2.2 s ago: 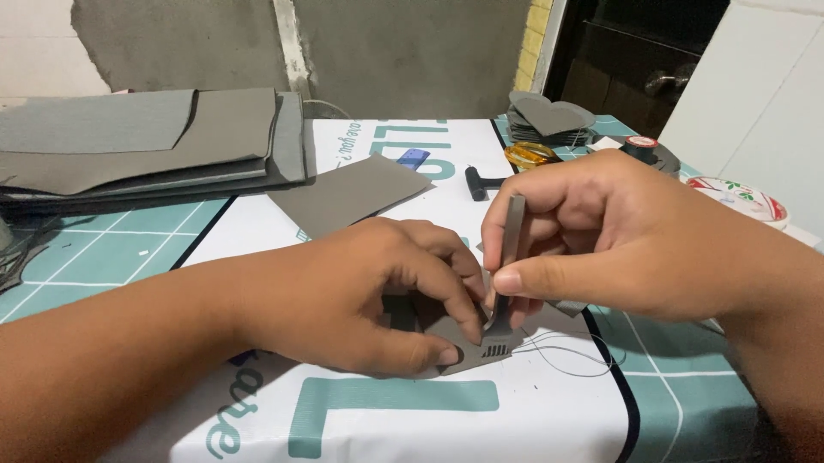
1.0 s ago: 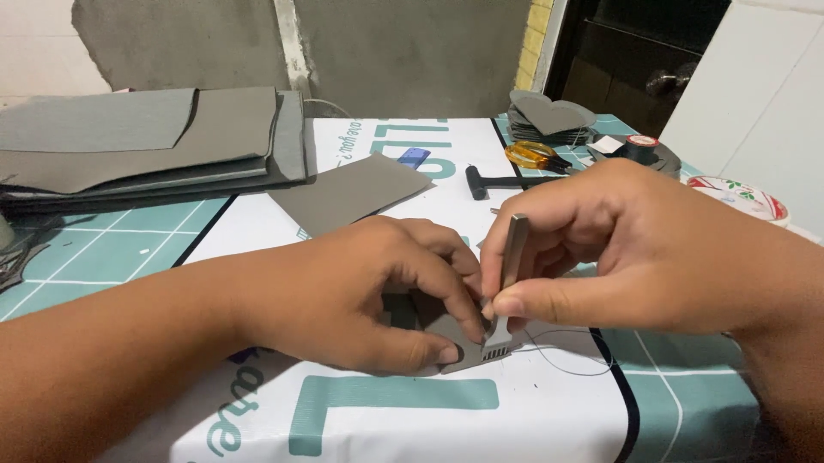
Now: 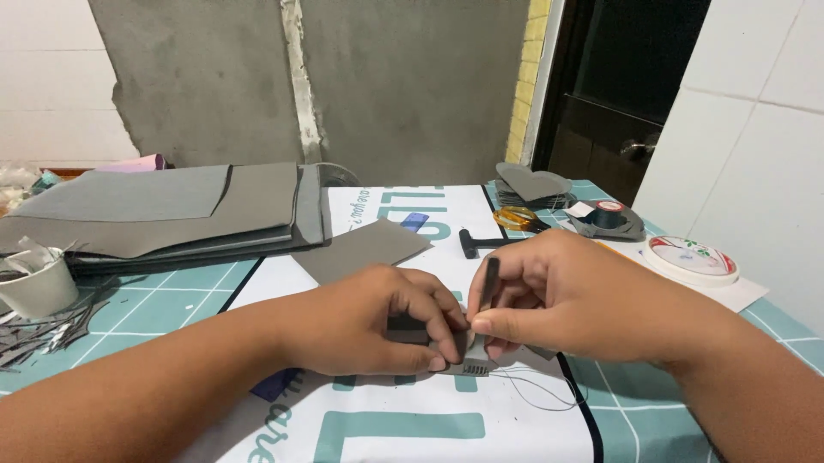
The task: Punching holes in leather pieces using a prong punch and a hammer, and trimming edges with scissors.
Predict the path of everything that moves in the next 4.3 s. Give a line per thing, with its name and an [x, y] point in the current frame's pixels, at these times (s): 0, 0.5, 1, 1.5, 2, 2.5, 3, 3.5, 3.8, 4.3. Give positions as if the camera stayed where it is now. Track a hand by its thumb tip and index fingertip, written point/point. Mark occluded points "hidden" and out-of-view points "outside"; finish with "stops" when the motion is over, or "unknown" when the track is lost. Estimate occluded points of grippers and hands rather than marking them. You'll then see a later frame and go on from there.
metal prong punch: [483, 313] [488, 314] [482, 317] [505, 334] [499, 327] [501, 337] [494, 346] [503, 335] stops
small stitched grey leather piece with thread: [457, 354] [457, 353] [456, 353] [460, 373] [453, 393] [457, 402] [471, 375] [471, 374] [468, 375] [463, 370]
left hand: [443, 369]/[458, 365] [441, 369]/[457, 372] [436, 365]/[449, 368] [446, 364]/[473, 339] [447, 398]/[445, 367] [444, 416]/[438, 375] [457, 376]/[465, 357] [458, 369]/[485, 368] [453, 371]/[475, 371] [449, 398]/[474, 367]
right hand: [472, 327]/[469, 331] [472, 330]/[477, 337] [469, 333]/[472, 347] [496, 348]/[487, 368] [491, 342]/[491, 362] [496, 358]/[491, 372] [498, 364]/[487, 365] [504, 366]/[483, 358] [497, 362]/[483, 352] [493, 366]/[485, 361]

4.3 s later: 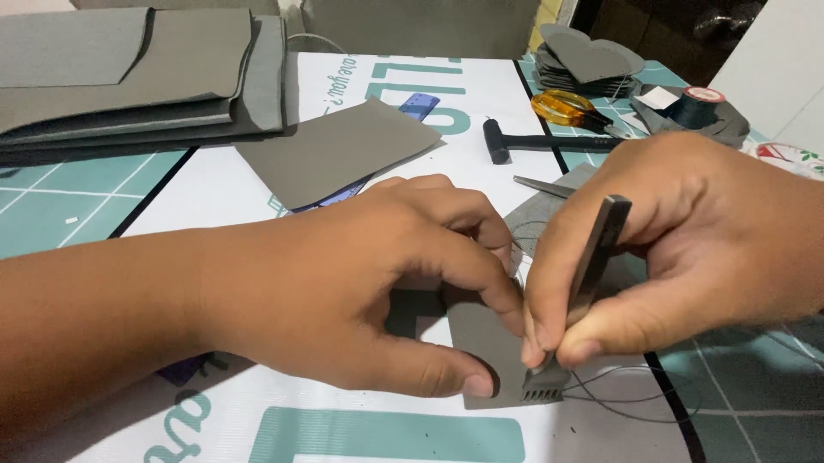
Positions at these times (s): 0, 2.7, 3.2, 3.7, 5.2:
metal prong punch: [579, 296] hidden hidden [599, 315] hidden
small stitched grey leather piece with thread: [500, 347] [526, 349] [527, 356] [543, 354] [549, 382]
left hand: [476, 396]/[517, 341] [475, 409]/[523, 372] [475, 411]/[526, 370] [481, 410]/[549, 363] [478, 422]/[533, 361]

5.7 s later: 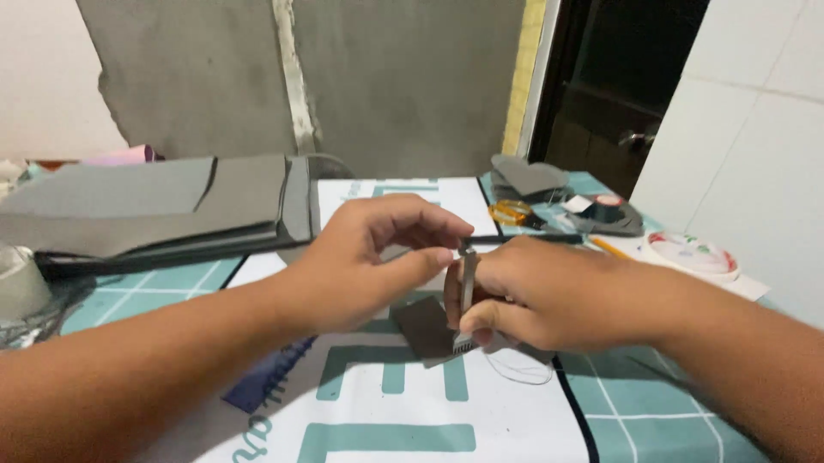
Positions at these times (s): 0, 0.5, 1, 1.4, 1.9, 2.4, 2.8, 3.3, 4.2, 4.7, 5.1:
metal prong punch: [466, 298] [472, 261] [447, 230] [449, 223] [441, 207] [435, 193] [418, 177] [426, 176] [438, 174] [430, 203] [424, 223]
small stitched grey leather piece with thread: [431, 329] [431, 329] [439, 281] [444, 272] [438, 262] [454, 254] [457, 285] [449, 277] [442, 167] [452, 180] [463, 253]
light grey curved leather scrap: [509, 272] [509, 272] [509, 272] [506, 292] [504, 320] stops
left hand: [448, 254]/[469, 239] [475, 274]/[482, 251] [457, 234]/[443, 234] [457, 218]/[448, 218] [448, 211]/[444, 204] [438, 193]/[433, 188] [422, 176]/[414, 176] [429, 239]/[438, 225] [416, 160]/[406, 178] [425, 178]/[415, 192] [450, 230]/[425, 247]
right hand: [467, 318]/[470, 337] [464, 297]/[479, 311] [569, 289]/[568, 311] [556, 321]/[503, 329] [567, 311]/[510, 331] [502, 256]/[514, 249] [549, 289]/[493, 314] [469, 390]/[435, 339] [473, 258]/[504, 215] [580, 125]/[574, 119] [596, 200]/[589, 214]

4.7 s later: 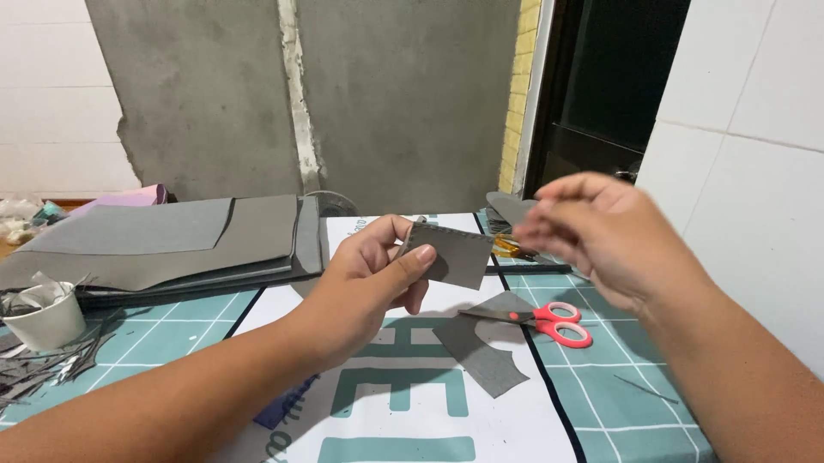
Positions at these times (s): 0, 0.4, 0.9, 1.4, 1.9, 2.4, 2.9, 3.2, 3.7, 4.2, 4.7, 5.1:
metal prong punch: [431, 267] [427, 283] [433, 273] [439, 261] [446, 249] [485, 271] [499, 268] [492, 284] [483, 299] [473, 326] [486, 323] [491, 332]
small stitched grey leather piece with thread: [447, 255] [458, 307] [449, 314] [452, 346] [457, 361] [457, 361] [459, 363] [459, 366] [455, 367] stops
light grey curved leather scrap: [479, 347] [479, 347] [479, 347] [471, 381] [477, 398] stops
red-handled scissors: [530, 319] [530, 319] [530, 319] [505, 345] [543, 362] [543, 362] [543, 362] [543, 362] [543, 362] hidden hidden hidden
left hand: [428, 250]/[420, 260] [448, 288]/[429, 302] [447, 305]/[416, 317] [448, 356]/[412, 274] [428, 268]/[446, 216] [472, 308]/[468, 218] [475, 359]/[469, 326] [464, 387]/[465, 346] [460, 391]/[460, 348] [450, 391]/[451, 351] [440, 375]/[464, 357] [444, 375]/[460, 377]
right hand: [544, 207]/[539, 202] [565, 262]/[561, 273] [542, 338]/[506, 350] [552, 416]/[492, 446] [475, 279]/[462, 271] [469, 274]/[465, 276] [485, 244]/[490, 268] [477, 259]/[482, 283] [466, 282]/[473, 298] [456, 326]/[469, 330] [469, 325]/[478, 338] [474, 333]/[485, 344]

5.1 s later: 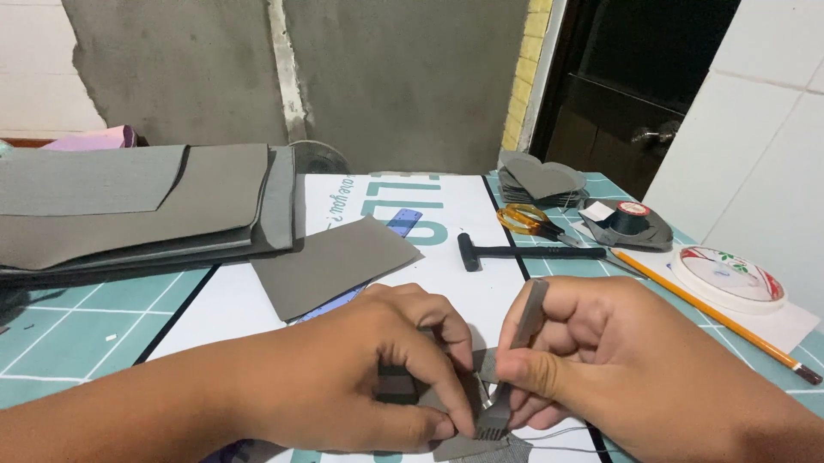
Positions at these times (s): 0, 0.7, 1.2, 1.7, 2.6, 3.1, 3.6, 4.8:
metal prong punch: [514, 358] [518, 361] [518, 368] [511, 375] [499, 376] [495, 376] [480, 360] [475, 369]
small black hammer: [521, 252] [521, 252] [521, 252] [521, 252] [521, 252] [521, 252] [521, 252] [544, 201]
left hand: [449, 431]/[472, 436] [448, 433]/[470, 435] [446, 437]/[468, 438] [446, 433]/[472, 438] [447, 435]/[469, 434] [450, 428]/[469, 427] [497, 374]/[496, 344] [494, 370]/[447, 368]
right hand: [490, 358]/[504, 373] [498, 366]/[507, 376] [498, 381]/[505, 384] [487, 395]/[502, 401] [477, 403]/[490, 406] [471, 400]/[496, 412] [465, 383]/[518, 399] [579, 213]/[580, 202]

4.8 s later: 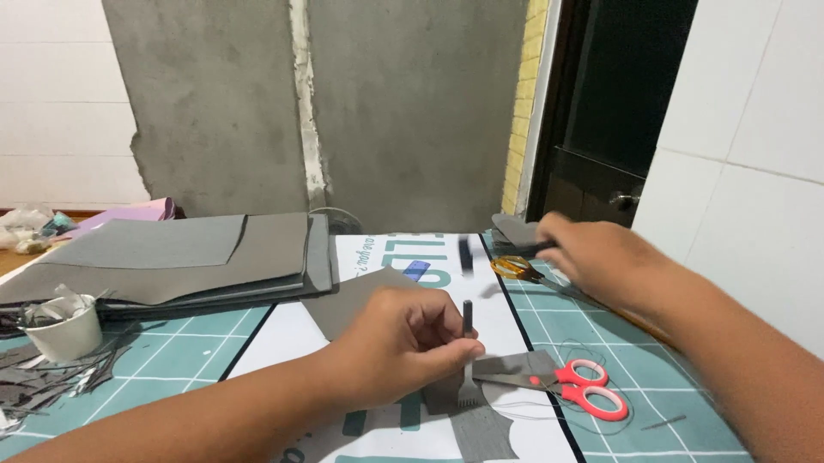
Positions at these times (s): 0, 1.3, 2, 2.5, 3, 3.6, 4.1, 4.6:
small black hammer: [515, 250] [538, 304] [591, 148] [586, 164] [517, 262] [571, 152] [514, 261] [552, 183]
right hand: [543, 258]/[544, 251] [564, 278]/[606, 286] [547, 226]/[576, 238] [508, 236]/[544, 244] [542, 239]/[533, 241] [540, 237]/[573, 249] [549, 250]/[551, 258] [551, 259]/[576, 266]

